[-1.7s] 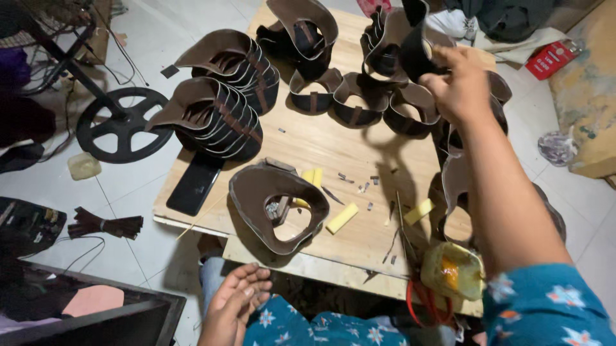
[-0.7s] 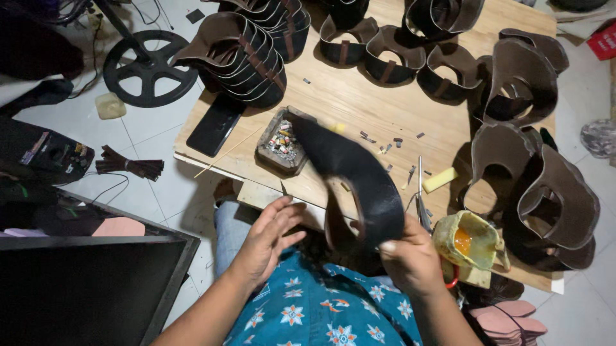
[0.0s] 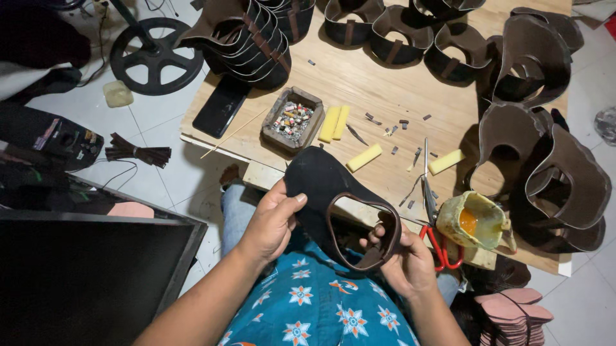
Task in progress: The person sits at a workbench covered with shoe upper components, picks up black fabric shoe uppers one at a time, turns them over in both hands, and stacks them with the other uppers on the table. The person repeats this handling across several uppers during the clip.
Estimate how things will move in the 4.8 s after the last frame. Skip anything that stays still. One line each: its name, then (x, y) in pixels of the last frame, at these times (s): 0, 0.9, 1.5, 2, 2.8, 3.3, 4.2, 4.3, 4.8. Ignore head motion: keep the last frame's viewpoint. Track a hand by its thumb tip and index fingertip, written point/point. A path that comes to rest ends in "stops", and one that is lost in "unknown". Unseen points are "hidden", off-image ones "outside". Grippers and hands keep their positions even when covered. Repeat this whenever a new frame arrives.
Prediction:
black shoe upper with brown lining: (337, 207) outside outside outside outside outside outside outside (551, 175)
stack of black shoe uppers: hidden outside outside outside outside outside outside (590, 265) (393, 146)
left hand: (304, 197)/(314, 175) (344, 172)/(344, 166) (340, 172)/(342, 161) (342, 176)/(344, 165) (345, 178)/(352, 167) (343, 175)/(342, 168) (423, 266)/(435, 245) (446, 288)/(462, 249) (362, 210)/(369, 191)
right hand: (400, 235)/(383, 218) outside outside outside outside outside outside (510, 329)/(521, 306) (453, 215)/(465, 201)

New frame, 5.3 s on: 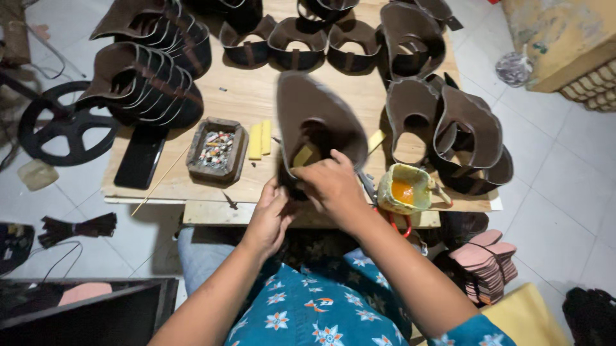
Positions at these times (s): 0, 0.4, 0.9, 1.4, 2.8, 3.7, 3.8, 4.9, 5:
black shoe upper with brown lining: (321, 125) (282, 131) (282, 131) (282, 131) hidden hidden hidden hidden hidden
black shoe upper with brown lining: (469, 128) (469, 128) (470, 113) (335, 193) (272, 121) stops
black shoe upper with brown lining: (412, 117) (412, 117) (412, 117) (412, 117) (418, 116) (325, 210) (323, 213) (315, 215) (334, 207)
left hand: (286, 187)/(289, 175) (277, 195)/(264, 177) (275, 222)/(276, 220) (284, 193)/(283, 163) (254, 204)/(253, 183) (283, 208)/(292, 187) (282, 208)/(291, 190) (275, 210)/(277, 188) (277, 215)/(262, 182)
right hand: (300, 189)/(294, 170) (353, 158)/(362, 130) (469, 157)/(475, 141) (418, 219)/(394, 199) (379, 147)/(410, 132) (380, 207)/(362, 216) (378, 210)/(363, 223) (370, 208)/(354, 217) (387, 219)/(371, 207)

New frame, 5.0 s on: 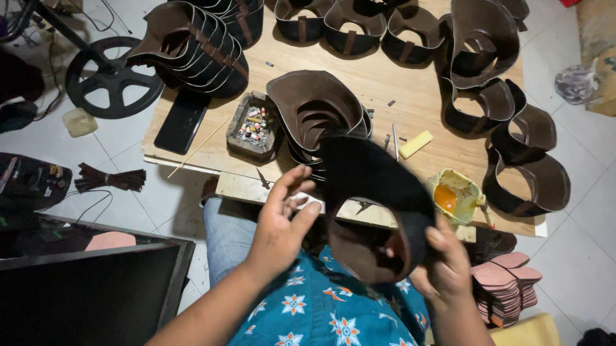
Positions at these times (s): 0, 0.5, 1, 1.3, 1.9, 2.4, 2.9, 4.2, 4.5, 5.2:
black shoe upper with brown lining: (375, 207) (314, 139) (213, 74) outside outside outside outside stops
black shoe upper with brown lining: (527, 183) (527, 183) (527, 183) (527, 183) (527, 183) (527, 183) (527, 183) (373, 202) (365, 202) (464, 202)
left hand: (317, 206)/(306, 169) (341, 227)/(325, 173) (208, 137)/(206, 119) (144, 26)/(133, 15) outside outside (234, 146)/(223, 130) (334, 204)/(343, 174) (318, 202)/(329, 175) (286, 185)/(286, 177)
right hand: (430, 229)/(413, 213) (342, 257)/(335, 222) (366, 187)/(372, 172) (371, 170)/(382, 158) (365, 155)/(380, 145) (371, 165)/(380, 155) (429, 177)/(438, 169) (447, 232)/(438, 229) (436, 234)/(425, 226) (512, 243)/(507, 210)

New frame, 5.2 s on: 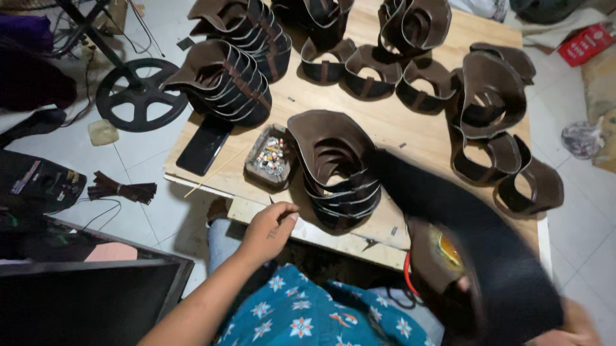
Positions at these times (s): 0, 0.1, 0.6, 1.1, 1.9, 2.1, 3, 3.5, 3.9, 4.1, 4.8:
black shoe upper with brown lining: (467, 250) (467, 185) outside outside stops
black shoe upper with brown lining: (327, 62) (327, 62) (327, 62) (321, 56) (353, 26) (455, 51) (376, 217) (510, 185) (349, 196) (323, 174) (309, 186)
black shoe upper with brown lining: (372, 72) (372, 72) (372, 72) (360, 77) (399, 81) (422, 150) (375, 293) (436, 176) (441, 215) (456, 208) (425, 204)
left hand: (294, 217)/(295, 209) (291, 212)/(289, 212) (290, 204)/(284, 208) (292, 203)/(284, 206) (292, 206)/(284, 208) (287, 206)/(284, 212) (321, 235)/(327, 204) (324, 251)/(335, 218) (351, 309)/(359, 264) (334, 283)/(334, 242) (320, 269)/(315, 231)
right hand: (514, 299)/(510, 265) (508, 272)/(512, 241) (373, 3)/outside (328, 42)/(339, 21) (385, 47)/(387, 40) (488, 144)/(478, 112) (452, 259)/(432, 247) (461, 295)/(488, 265) (413, 274)/(449, 251) (428, 271)/(472, 250) (420, 274)/(460, 245)

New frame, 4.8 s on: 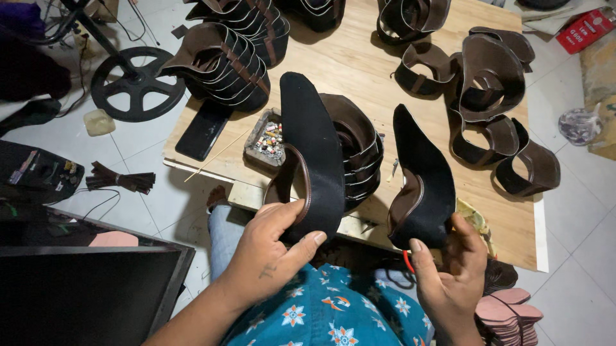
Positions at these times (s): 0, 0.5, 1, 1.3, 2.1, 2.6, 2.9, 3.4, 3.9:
black shoe upper with brown lining: (308, 163) (305, 167) (304, 162) (303, 162) (291, 150) (273, 81) (149, 11) (187, 38) (196, 47)
black shoe upper with brown lining: (424, 185) (414, 189) (411, 186) (409, 186) (406, 186) (408, 183) (411, 185) (426, 189) (419, 185)
left hand: (320, 240)/(315, 204) (318, 239)/(314, 203) (316, 236)/(310, 198) (314, 236)/(306, 200) (299, 232)/(303, 206) (254, 180)/(250, 160) (194, 69)/(197, 55) (196, 40)/(199, 39) (193, 69)/(183, 31)
right hand: (417, 247)/(457, 219) (411, 248)/(444, 218) (408, 243)/(440, 213) (406, 244)/(438, 215) (404, 241)/(434, 211) (407, 237)/(436, 208) (411, 235)/(442, 208) (425, 238)/(454, 215) (418, 234)/(445, 209)

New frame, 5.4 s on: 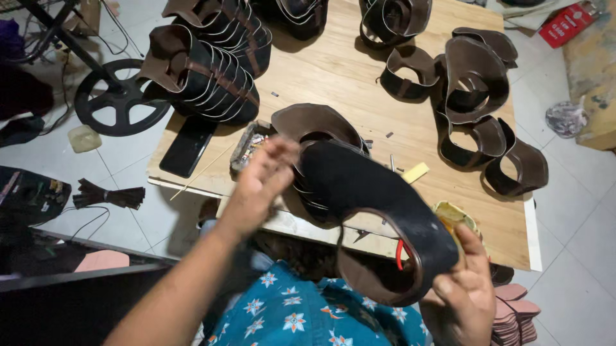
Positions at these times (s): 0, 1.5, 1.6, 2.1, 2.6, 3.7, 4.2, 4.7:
black shoe upper with brown lining: (380, 216) (363, 219) (361, 221) (341, 211) (341, 262) (353, 238) (350, 239) (342, 236)
left hand: (285, 173)/(288, 145) (298, 229)/(301, 185) (312, 230)/(315, 190) (304, 231)/(304, 187) (298, 229)/(306, 214) (283, 209)/(314, 204) (282, 213)/(311, 205) (287, 224)/(299, 200)
right hand: (441, 281)/(460, 229) (384, 309)/(376, 293) (369, 307)/(359, 292) (392, 281)/(421, 244) (393, 261)/(415, 226) (448, 255)/(430, 233) (417, 256)/(416, 230) (414, 264)/(409, 230)

